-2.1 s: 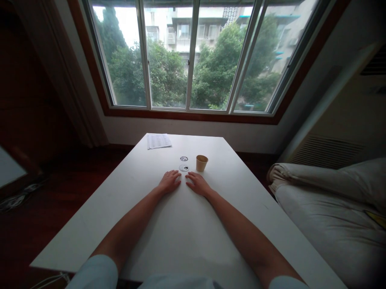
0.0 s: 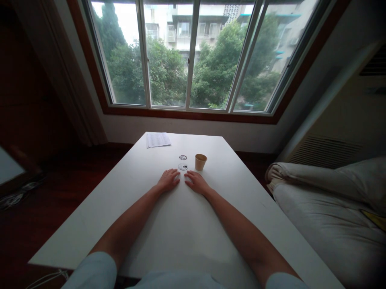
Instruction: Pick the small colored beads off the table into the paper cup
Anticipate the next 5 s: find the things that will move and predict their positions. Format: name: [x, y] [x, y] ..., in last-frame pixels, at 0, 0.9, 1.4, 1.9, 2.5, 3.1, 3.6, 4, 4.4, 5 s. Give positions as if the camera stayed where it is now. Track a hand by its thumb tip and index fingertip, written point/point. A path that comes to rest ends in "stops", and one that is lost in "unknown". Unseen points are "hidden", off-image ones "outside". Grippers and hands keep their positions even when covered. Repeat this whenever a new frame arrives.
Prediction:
brown paper cup: [200, 162] [200, 162] [200, 162] [200, 162] [200, 162] [200, 162] [198, 164] [186, 168] [185, 169] [177, 165]
left hand: [179, 180]/[181, 174] [181, 181]/[180, 172] [181, 181]/[179, 172] [180, 181]/[179, 173] [179, 179]/[179, 175] [178, 175]/[175, 180] [178, 176]/[176, 180] [181, 178]/[183, 178] [183, 182]/[187, 178] [178, 176]/[180, 172]
right hand: [186, 182]/[184, 175] [184, 184]/[184, 174] [185, 184]/[184, 174] [185, 184]/[184, 174] [186, 183]/[185, 175] [199, 168]/[202, 159] [200, 169]/[200, 164] [193, 172]/[190, 171] [190, 172]/[188, 170] [189, 176]/[189, 164]

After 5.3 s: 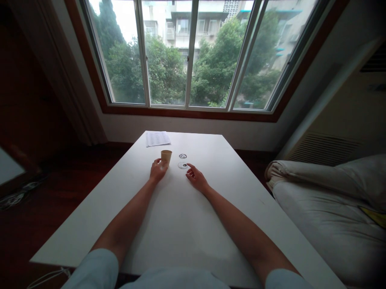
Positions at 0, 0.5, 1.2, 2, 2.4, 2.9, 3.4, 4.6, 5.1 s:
left hand: [167, 167]/[167, 162] [168, 169]/[169, 167] [181, 180]/[180, 171] stops
right hand: [188, 175]/[187, 164] [187, 176]/[185, 166] [184, 180]/[185, 172] stops

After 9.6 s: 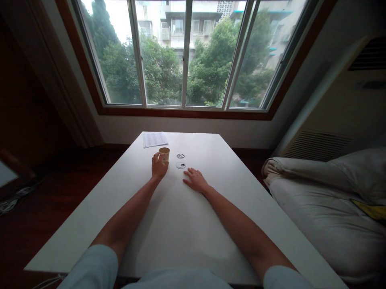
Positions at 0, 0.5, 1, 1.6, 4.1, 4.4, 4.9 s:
brown paper cup: [164, 155] [167, 159] [180, 167] [180, 173] [182, 169] stops
left hand: [166, 161]/[165, 154] [169, 160]/[167, 159] [175, 164]/[175, 167] [175, 167]/[179, 162] [185, 174]/[182, 162] [183, 173]/[181, 162] [178, 166]/[180, 163]
right hand: [184, 180]/[184, 172] [183, 181]/[184, 173] [190, 170]/[188, 168] [187, 172]/[186, 167] [187, 171]/[185, 169] [187, 172]/[190, 160] [183, 177]/[184, 165]

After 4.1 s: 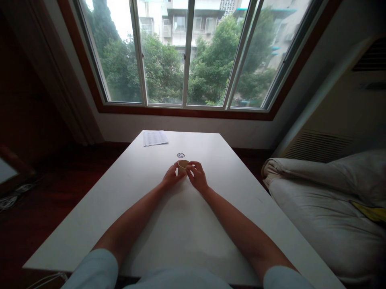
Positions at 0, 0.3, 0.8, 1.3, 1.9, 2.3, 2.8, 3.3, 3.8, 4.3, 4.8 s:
left hand: [185, 174]/[183, 161] [183, 173]/[182, 162] [179, 166]/[181, 163] [176, 165]/[179, 166] [177, 168]/[180, 167] [177, 170]/[181, 168] [180, 168]/[182, 166] stops
right hand: [188, 171]/[186, 169] [188, 172]/[191, 160] [183, 177]/[185, 165] [184, 178]/[184, 166] [183, 177]/[186, 164] [185, 174]/[188, 163] [188, 170]/[190, 163] stops

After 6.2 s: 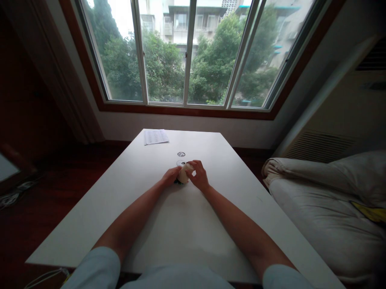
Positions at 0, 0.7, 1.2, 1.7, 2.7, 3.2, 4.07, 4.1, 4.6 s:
brown paper cup: [185, 173] [185, 172] [186, 172] [190, 170] stops
left hand: [181, 167]/[185, 171] [181, 166]/[185, 171] [180, 165]/[185, 171] [183, 169]/[186, 174] [184, 179]/[188, 177] [184, 179]/[188, 178] [183, 176]/[185, 173] stops
right hand: [187, 171]/[188, 163] [189, 169]/[189, 162] [190, 169]/[190, 163] [198, 163]/[196, 163] [202, 162]/[199, 165] stops

